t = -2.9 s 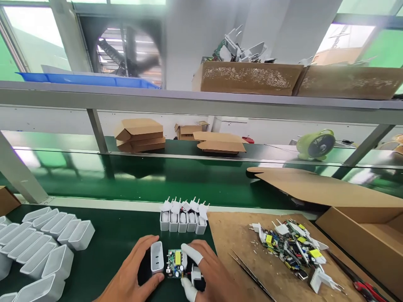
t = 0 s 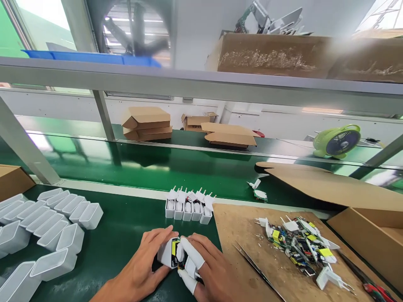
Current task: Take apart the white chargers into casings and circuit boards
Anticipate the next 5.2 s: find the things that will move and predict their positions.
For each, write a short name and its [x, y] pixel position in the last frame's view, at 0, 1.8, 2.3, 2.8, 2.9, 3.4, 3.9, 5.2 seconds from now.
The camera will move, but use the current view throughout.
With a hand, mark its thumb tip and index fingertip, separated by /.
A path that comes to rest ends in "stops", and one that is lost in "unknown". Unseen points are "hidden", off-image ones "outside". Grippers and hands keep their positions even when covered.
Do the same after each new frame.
white charger casing: [167, 253] [179, 265] [176, 259] [171, 248] [168, 255] [170, 259] [172, 261] [154, 222]
circuit board with white plug cap: [176, 252] [183, 262] [181, 253] [174, 242] [172, 247] [168, 249] [169, 251] [154, 214]
left hand: [163, 258]/[171, 228] [174, 244]/[170, 240] [163, 233]/[165, 227] [156, 232]/[163, 222] [161, 245]/[169, 229] [175, 263]/[167, 240] [173, 265]/[163, 249] [157, 225]/[152, 206]
right hand: [198, 268]/[181, 247] [175, 282]/[170, 263] [181, 273]/[174, 256] [183, 263]/[167, 252] [184, 267]/[166, 253] [183, 270]/[171, 253] [183, 271]/[171, 253] [201, 242]/[203, 228]

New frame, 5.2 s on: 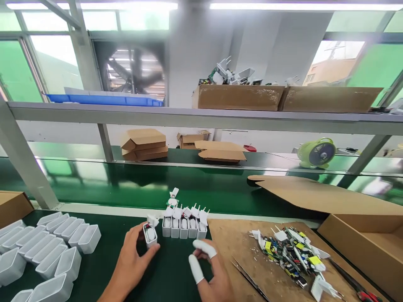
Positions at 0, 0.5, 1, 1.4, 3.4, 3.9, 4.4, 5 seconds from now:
white charger casing: [150, 237] [172, 219] [190, 178] [144, 188] stops
circuit board with white plug cap: [150, 230] [173, 213] [191, 173] [145, 182] stops
row of white chargers: [184, 226] [192, 221] [204, 184] [163, 187] stops
circuit board with white plug cap: [173, 200] [173, 200] [173, 200] [163, 196] hidden hidden [187, 275] [201, 261]
white charger casing: [89, 238] [89, 238] [89, 238] [89, 238] [89, 238] [89, 238] [129, 242] [167, 246]
left hand: [153, 243]/[148, 224] [166, 223]/[165, 209] [181, 195]/[181, 186] [159, 202]/[154, 191] unknown
right hand: [196, 257]/[197, 242] [205, 230]/[207, 215] [210, 200]/[210, 192] [212, 199]/[215, 189] unknown

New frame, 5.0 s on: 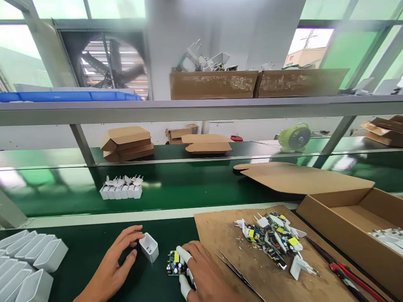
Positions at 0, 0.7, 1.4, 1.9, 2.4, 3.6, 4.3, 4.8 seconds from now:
circuit board with white plug cap: [176, 263] [165, 259] [164, 263] [163, 262] [169, 271] [163, 249] [161, 254] [160, 258]
white charger casing: [149, 247] [157, 265] [156, 267] [156, 268] [165, 274] [163, 259] [162, 263] [160, 267]
left hand: [135, 250]/[144, 243] [151, 273]/[154, 237] [151, 275]/[154, 237] [149, 277]/[154, 236] [160, 285]/[162, 244] [139, 253]/[143, 229] [130, 260]/[142, 244] unknown
right hand: [190, 281]/[176, 264] [188, 275]/[171, 251] [184, 277]/[167, 256] [181, 275]/[167, 249] [172, 283]/[169, 250] [174, 266]/[154, 254] [174, 270]/[156, 262] [169, 275]/[154, 265]

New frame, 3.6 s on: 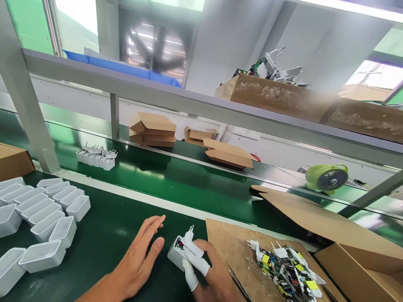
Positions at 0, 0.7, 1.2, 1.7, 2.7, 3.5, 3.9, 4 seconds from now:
circuit board with white plug cap: [183, 245] [177, 247] [175, 251] [179, 251] [178, 252] [174, 252] [189, 256] [188, 256]
white charger casing: [177, 253] [173, 254] [171, 258] [176, 259] [175, 261] [176, 261] [184, 263] [183, 262]
left hand: [158, 239]/[165, 218] [157, 244]/[171, 234] unknown
right hand: [191, 265]/[177, 247] [188, 268]/[173, 254] [181, 270]/[168, 256] [180, 275]/[168, 260] [184, 279]/[171, 261] [182, 277]/[172, 260] [191, 254]/[179, 256] [190, 253]/[178, 256]

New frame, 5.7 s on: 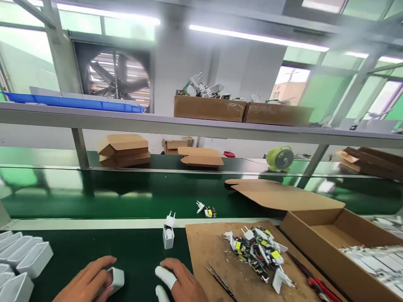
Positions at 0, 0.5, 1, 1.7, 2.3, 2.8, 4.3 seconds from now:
white charger casing: hidden hidden hidden [128, 264] [137, 266] [138, 268] [143, 268]
circuit board with white plug cap: [210, 211] [200, 213] [193, 229] [146, 274] [133, 247] [140, 248] [139, 253]
right hand: [165, 283]/[156, 269] [204, 220]/[205, 216] [198, 230]/[195, 218] [182, 289]/[167, 269] [168, 282]/[156, 250] [171, 292]/[156, 256] [164, 282]/[151, 263]

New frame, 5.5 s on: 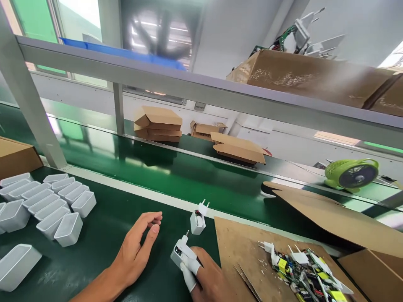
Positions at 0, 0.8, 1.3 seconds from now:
left hand: [155, 225]/[162, 216] [174, 263]/[178, 238] [175, 271]/[177, 240]
right hand: [198, 274]/[179, 257] [190, 271]/[181, 254] [189, 274]/[180, 255]

